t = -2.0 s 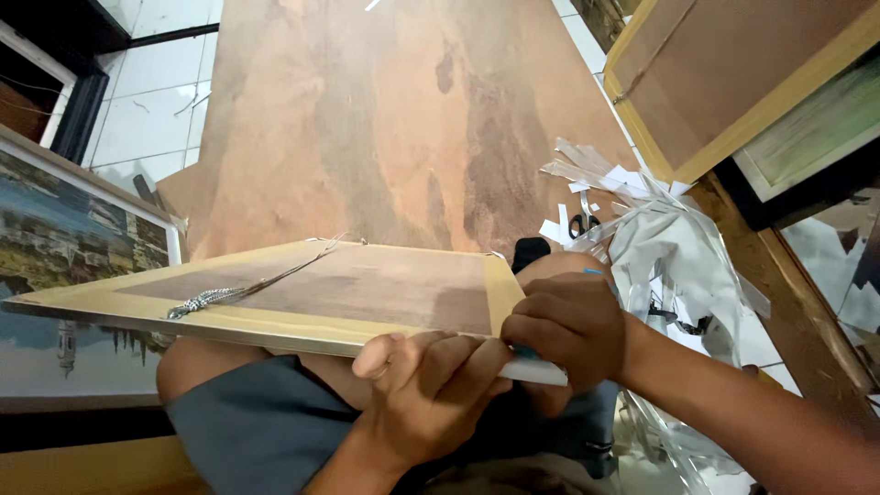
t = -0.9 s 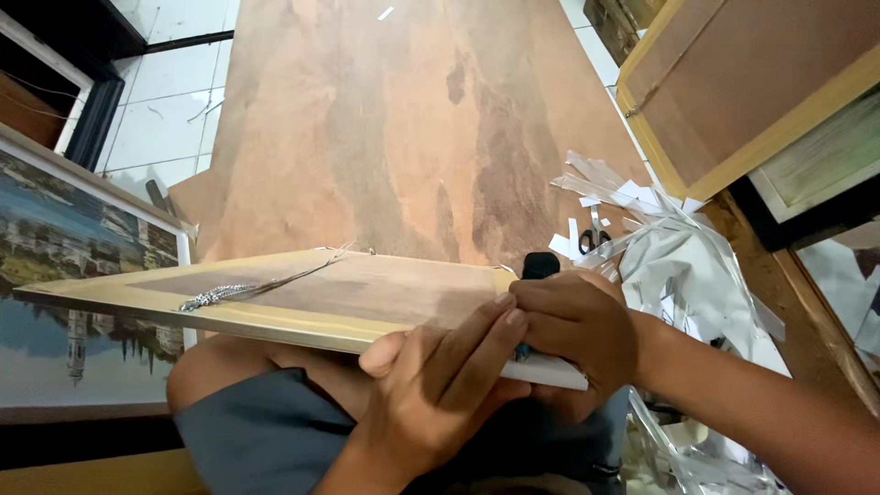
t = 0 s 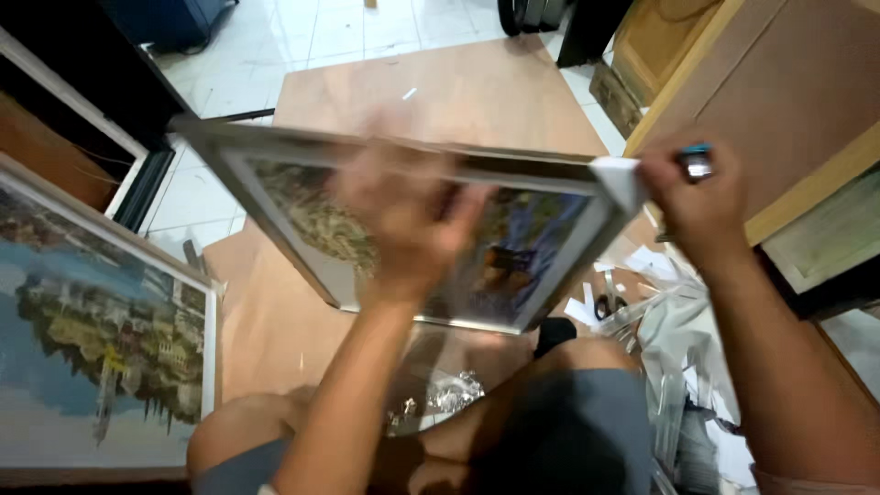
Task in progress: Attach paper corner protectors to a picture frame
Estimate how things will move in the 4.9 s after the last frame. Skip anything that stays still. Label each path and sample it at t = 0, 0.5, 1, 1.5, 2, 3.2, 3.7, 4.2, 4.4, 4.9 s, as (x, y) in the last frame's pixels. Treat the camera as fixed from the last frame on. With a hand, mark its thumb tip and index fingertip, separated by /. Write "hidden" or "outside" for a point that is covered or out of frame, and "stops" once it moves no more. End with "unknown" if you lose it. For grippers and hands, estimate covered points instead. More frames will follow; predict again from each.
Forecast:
framed landscape picture: (419, 234) (498, 159) (394, 215) (413, 201) (405, 204) (432, 204) (442, 195) (430, 199) stops
small teal stapler: (694, 161) (788, 176) (570, 245) (576, 288) (579, 304) (676, 298) (688, 367) (557, 316) (618, 256) (595, 244)
black cloth: (554, 333) (554, 333) (554, 333) (554, 333) (554, 333) (554, 333) (554, 333) (553, 327) (592, 255) (572, 228)
white paper corner protector: (619, 179) (717, 177) hidden hidden hidden (575, 281) (577, 276) (568, 278) (567, 276) (575, 267)
left hand: (484, 185)/(430, 143) (460, 112)/(396, 95) (459, 208)/(453, 175) (462, 205)/(457, 167) (461, 198)/(456, 158) (536, 194)/(538, 137) (589, 146)/(584, 142) (572, 165)/(570, 150) (574, 146)/(572, 145) (584, 157)/(575, 159)
right hand: (647, 158)/(663, 159) (750, 163)/(765, 135) (549, 244)/(558, 237) (572, 300)/(581, 294) (576, 314)/(582, 305) (665, 301)/(669, 300) (674, 366)/(672, 353) (554, 312)/(564, 309) (587, 254)/(601, 258) (568, 230)/(577, 228)

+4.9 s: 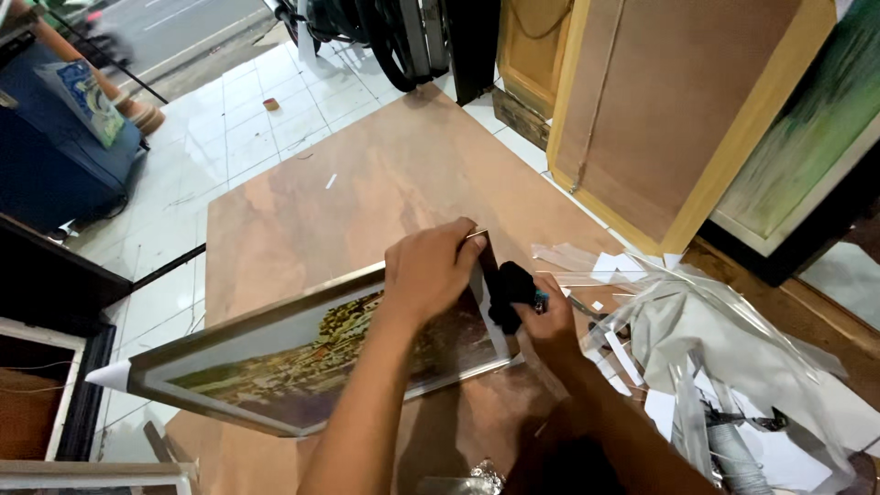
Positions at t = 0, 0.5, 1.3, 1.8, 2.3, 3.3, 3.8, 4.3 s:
framed landscape picture: (337, 344) (334, 345) (332, 346) (336, 341) (336, 338) (342, 330) (339, 317) (345, 319)
small teal stapler: (540, 300) (528, 304) (519, 294) (523, 304) (518, 300) (551, 333) (506, 233) (511, 272)
black cloth: (510, 294) (502, 292) (497, 278) (502, 291) (500, 287) (531, 333) (486, 236) (491, 270)
left hand: (477, 243)/(473, 242) (484, 230)/(478, 255) (483, 226)/(469, 254) (488, 225)/(472, 247) (490, 229)/(471, 244) (474, 212)/(469, 236) (459, 211)/(463, 217) (450, 213)/(468, 216)
right hand: (508, 295)/(516, 289) (502, 302)/(514, 291) (494, 285)/(505, 275) (498, 297)/(512, 290) (495, 290)/(508, 286) (526, 333)/(545, 328) (488, 234)/(500, 220) (476, 264)/(493, 257)

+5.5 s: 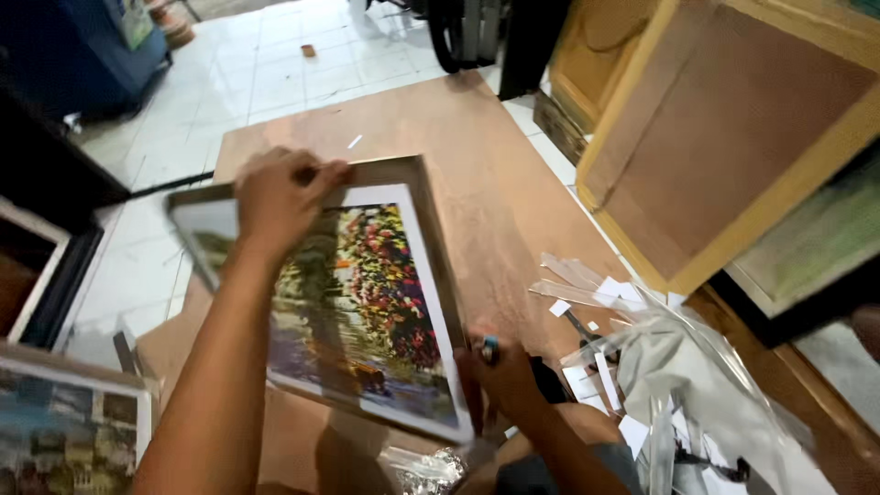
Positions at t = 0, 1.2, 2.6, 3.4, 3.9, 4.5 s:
framed landscape picture: (337, 289) (321, 283) (376, 297) (368, 305) (366, 328) outside
small teal stapler: (490, 349) (502, 314) (583, 271) (575, 278) (564, 287) (598, 448)
white paper corner protector: (474, 451) hidden (548, 379) hidden hidden hidden
white paper corner protector: hidden hidden (526, 237) (523, 232) (520, 263) outside
left hand: (353, 160)/(331, 179) (392, 190)/(345, 206) (497, 186)/(505, 206) (523, 248)/(492, 229) (533, 278)/(514, 258) outside/(546, 490)
right hand: (457, 356)/(462, 342) (479, 317)/(483, 322) (553, 256)/(556, 253) (543, 252)/(561, 239) (532, 281)/(536, 262) (590, 468)/(588, 424)

